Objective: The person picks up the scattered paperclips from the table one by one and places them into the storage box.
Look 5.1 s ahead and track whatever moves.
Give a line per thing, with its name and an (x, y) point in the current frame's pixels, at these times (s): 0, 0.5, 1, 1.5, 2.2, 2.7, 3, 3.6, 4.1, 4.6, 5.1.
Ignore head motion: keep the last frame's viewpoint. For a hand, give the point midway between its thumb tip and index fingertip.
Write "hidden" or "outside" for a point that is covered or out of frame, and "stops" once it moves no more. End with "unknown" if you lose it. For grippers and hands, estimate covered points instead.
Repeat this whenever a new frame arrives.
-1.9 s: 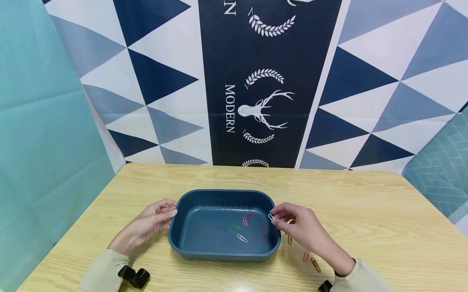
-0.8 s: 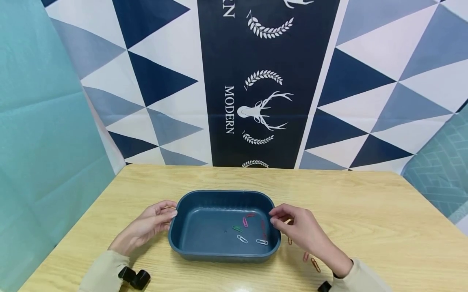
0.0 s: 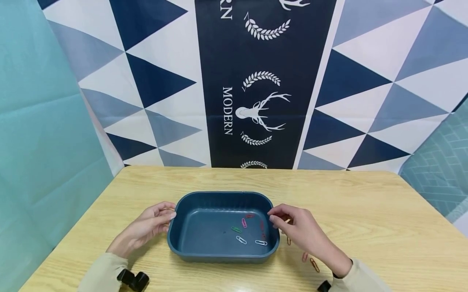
right hand: (276, 216) (279, 215) (289, 210) (292, 219) (295, 230) (295, 238) (296, 240) (295, 241) stops

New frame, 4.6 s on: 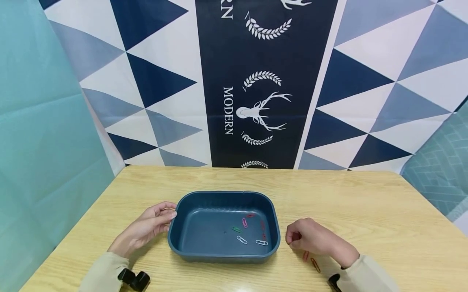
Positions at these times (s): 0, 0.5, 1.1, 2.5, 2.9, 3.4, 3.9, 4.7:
red paperclip: hidden hidden (292, 238) (275, 198) (266, 196) (257, 199) (252, 202) (246, 235)
right hand: (297, 245) (297, 245) (298, 239) (282, 196) (274, 195) (265, 199) (259, 202) (262, 197)

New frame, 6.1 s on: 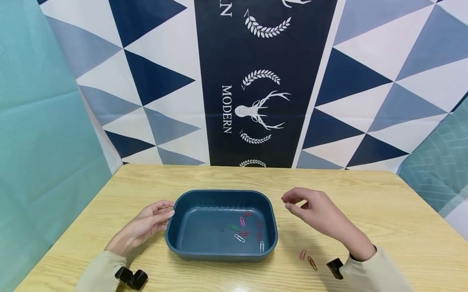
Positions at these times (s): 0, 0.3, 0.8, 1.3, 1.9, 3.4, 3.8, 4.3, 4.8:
red paperclip: (312, 263) (312, 263) (312, 263) (312, 263) (309, 261) (305, 251) (306, 251) (307, 251) (309, 248)
right hand: (291, 203) (299, 204) (309, 225) (320, 243) (315, 258) (318, 259) (319, 260) (319, 258) (320, 251)

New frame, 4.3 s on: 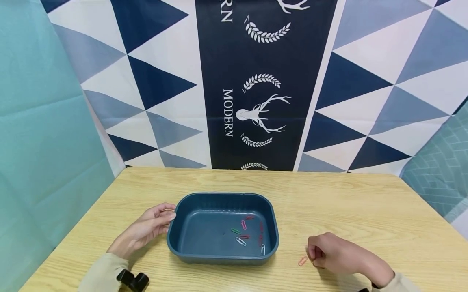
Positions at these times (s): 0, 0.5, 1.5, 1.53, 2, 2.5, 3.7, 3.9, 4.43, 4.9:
red paperclip: (308, 254) (310, 251) (310, 237) (310, 235) (303, 231) (298, 216) (273, 195) (266, 195) (255, 197) (246, 202)
right hand: (321, 262) (321, 254) (319, 236) (318, 235) (310, 229) (306, 216) (279, 193) (271, 192) (262, 193) (253, 200)

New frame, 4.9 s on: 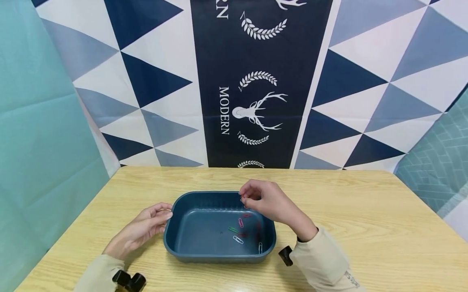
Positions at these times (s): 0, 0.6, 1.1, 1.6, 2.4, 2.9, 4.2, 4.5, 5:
red paperclip: (243, 200) (243, 199) (238, 240) (238, 252) stops
right hand: (250, 199) (249, 200) (249, 200) (249, 200) (258, 198) (273, 198) (308, 219) (310, 227) (306, 254)

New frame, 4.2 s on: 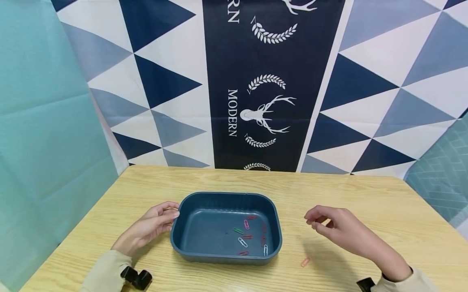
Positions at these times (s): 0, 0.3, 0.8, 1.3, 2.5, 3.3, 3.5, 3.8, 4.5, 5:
pink paperclip: (305, 262) (305, 262) (305, 262) (304, 262) (301, 257) (303, 255) (301, 252) (303, 248) (304, 234) (304, 216)
right hand: (315, 222) (316, 231) (312, 258) (312, 264) (309, 259) (312, 256) (308, 254) (311, 251) (311, 237) (310, 219)

